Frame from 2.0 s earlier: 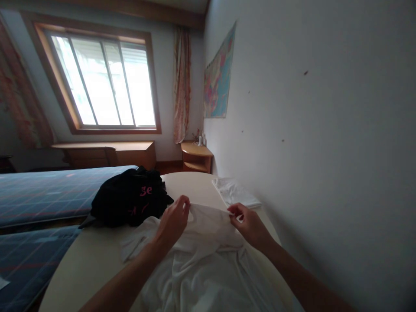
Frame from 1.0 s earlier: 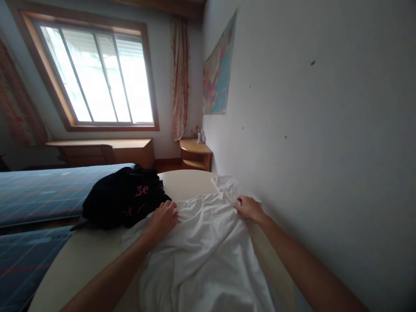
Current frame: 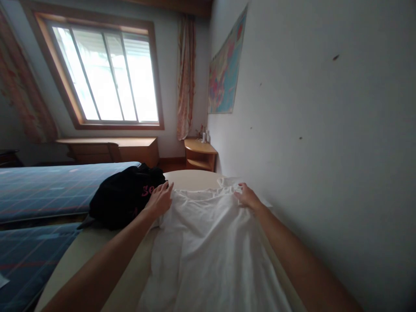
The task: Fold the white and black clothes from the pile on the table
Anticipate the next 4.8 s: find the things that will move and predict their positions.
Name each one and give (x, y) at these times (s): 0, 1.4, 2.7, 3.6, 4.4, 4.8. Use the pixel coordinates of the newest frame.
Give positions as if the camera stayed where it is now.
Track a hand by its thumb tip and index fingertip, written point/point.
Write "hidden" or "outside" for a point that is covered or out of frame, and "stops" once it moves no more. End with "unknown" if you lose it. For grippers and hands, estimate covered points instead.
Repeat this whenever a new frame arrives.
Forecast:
white T-shirt: (208, 251) (203, 253) (199, 237) (197, 241) stops
left hand: (169, 198)/(173, 184) (142, 225)/(147, 226) (155, 238)/(149, 237) (151, 243)/(152, 240) (148, 238)/(149, 239) (157, 243)/(155, 244)
right hand: (236, 191)/(239, 185) (251, 220)/(253, 220) (224, 251)/(225, 247) outside/(196, 310) outside (173, 292)/(166, 281)

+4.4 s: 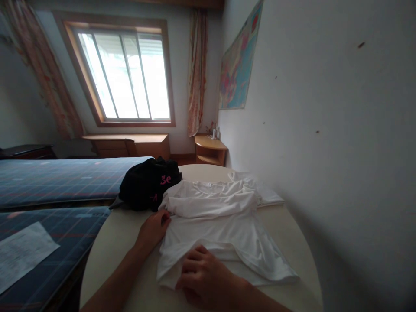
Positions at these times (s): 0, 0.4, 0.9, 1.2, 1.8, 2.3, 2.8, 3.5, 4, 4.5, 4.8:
left hand: (168, 220)/(168, 221) (176, 223)/(174, 224) (185, 255)/(190, 249) (184, 260)/(186, 251) (184, 273)/(176, 275) (182, 241)/(189, 227) (188, 245)/(192, 240) (201, 247)/(199, 251) (199, 262)/(209, 247) (204, 259)/(204, 257) (205, 255)/(205, 258)
right hand: (182, 293)/(180, 292) (192, 262)/(186, 253) (219, 253)/(210, 238) (227, 266)/(214, 253) (225, 295)/(214, 273) (223, 254)/(222, 253) (227, 254)/(221, 251) (230, 268)/(227, 262) (227, 270)/(224, 261) (229, 269)/(226, 262) (238, 282)/(227, 258)

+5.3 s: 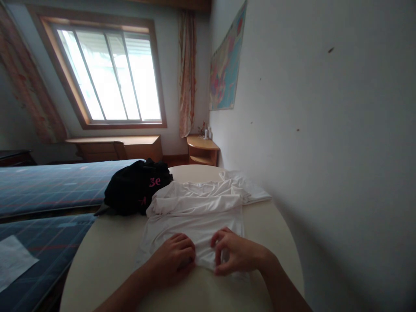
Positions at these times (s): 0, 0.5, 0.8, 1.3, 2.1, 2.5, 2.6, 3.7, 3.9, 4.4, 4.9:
white T-shirt: (197, 224) (194, 237) (198, 239) (202, 243) (195, 247) (198, 247) (197, 247) (206, 239) stops
left hand: (193, 262)/(194, 263) outside (191, 279)/(205, 255) (190, 302)/(208, 288) (179, 238)/(180, 222) (193, 288)/(202, 261) (195, 289)/(203, 260) (206, 195)/(208, 191) (206, 196)/(208, 189) (212, 202)/(212, 193) (217, 206)/(220, 195)
right hand: (218, 272)/(218, 269) (217, 286)/(213, 283) (217, 285)/(205, 247) (238, 309)/(219, 290) (213, 294)/(202, 257) outside/(216, 309) (231, 289)/(220, 274) (255, 193)/(253, 194) (247, 197)/(250, 192) (249, 187)/(249, 183) (236, 190)/(234, 185)

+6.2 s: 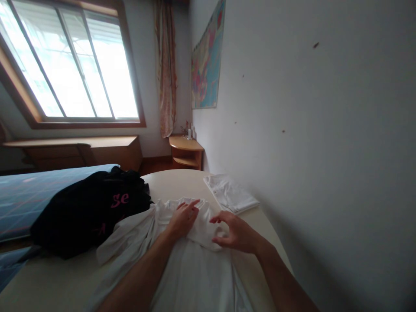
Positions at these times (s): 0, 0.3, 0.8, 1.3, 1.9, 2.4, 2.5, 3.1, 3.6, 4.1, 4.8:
left hand: (196, 210)/(201, 201) (199, 215)/(205, 211) (199, 211)/(203, 205) (208, 202)/(210, 200) (206, 206)/(209, 198) (199, 211)/(202, 202) (198, 211)/(201, 202) (196, 209)/(199, 201) (193, 206)/(196, 200) (207, 220)/(203, 208) (194, 208)/(192, 198)
right hand: (215, 242)/(209, 222) (223, 248)/(214, 232) (229, 244)/(221, 244) (227, 247)/(220, 248) (221, 243)/(217, 242) (222, 235)/(222, 233) (221, 237)/(221, 234) (219, 225)/(218, 225) (218, 227)/(216, 215) (217, 245)/(214, 213) (223, 237)/(214, 212)

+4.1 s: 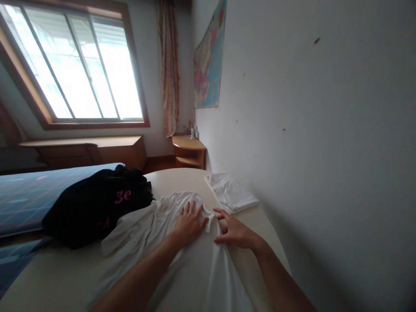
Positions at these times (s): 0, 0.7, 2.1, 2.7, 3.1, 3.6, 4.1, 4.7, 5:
white T-shirt: (185, 262) (183, 256) (180, 276) (179, 269) (182, 261) (187, 254) (185, 258) (184, 265) (174, 266)
left hand: (207, 217)/(203, 206) (194, 206)/(192, 196) (220, 248)/(217, 224) (216, 239)/(214, 221) (206, 217)/(205, 206) (207, 197)/(214, 194) (200, 196)/(203, 196) (205, 192)/(202, 191) (195, 195)/(192, 193)
right hand: (215, 241)/(213, 210) (221, 233)/(214, 210) outside/(260, 297) (226, 222)/(226, 218) (223, 213)/(224, 214) (218, 223)/(215, 217) (222, 234)/(218, 222) (240, 243)/(233, 233) (209, 284)/(199, 266)

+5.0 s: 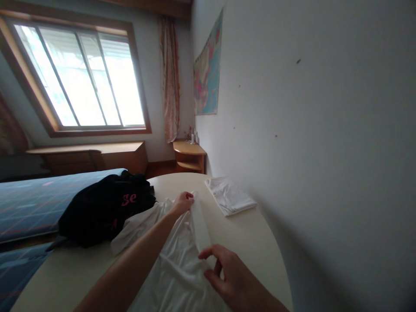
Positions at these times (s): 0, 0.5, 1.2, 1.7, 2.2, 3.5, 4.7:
white T-shirt: (177, 263) (173, 260) (173, 254) (177, 256) (179, 256) (177, 261) (178, 260)
left hand: (195, 198)/(193, 196) (183, 207)/(183, 202) (187, 199)/(185, 199) (182, 198)/(185, 192) (184, 194)/(189, 192) (180, 227)/(181, 216) (175, 230)/(184, 218)
right hand: (209, 276)/(199, 261) (191, 311)/(178, 286) (184, 294)/(174, 274) (208, 239)/(207, 239) (209, 240)/(209, 244) (194, 242)/(195, 240) (196, 205)/(198, 197)

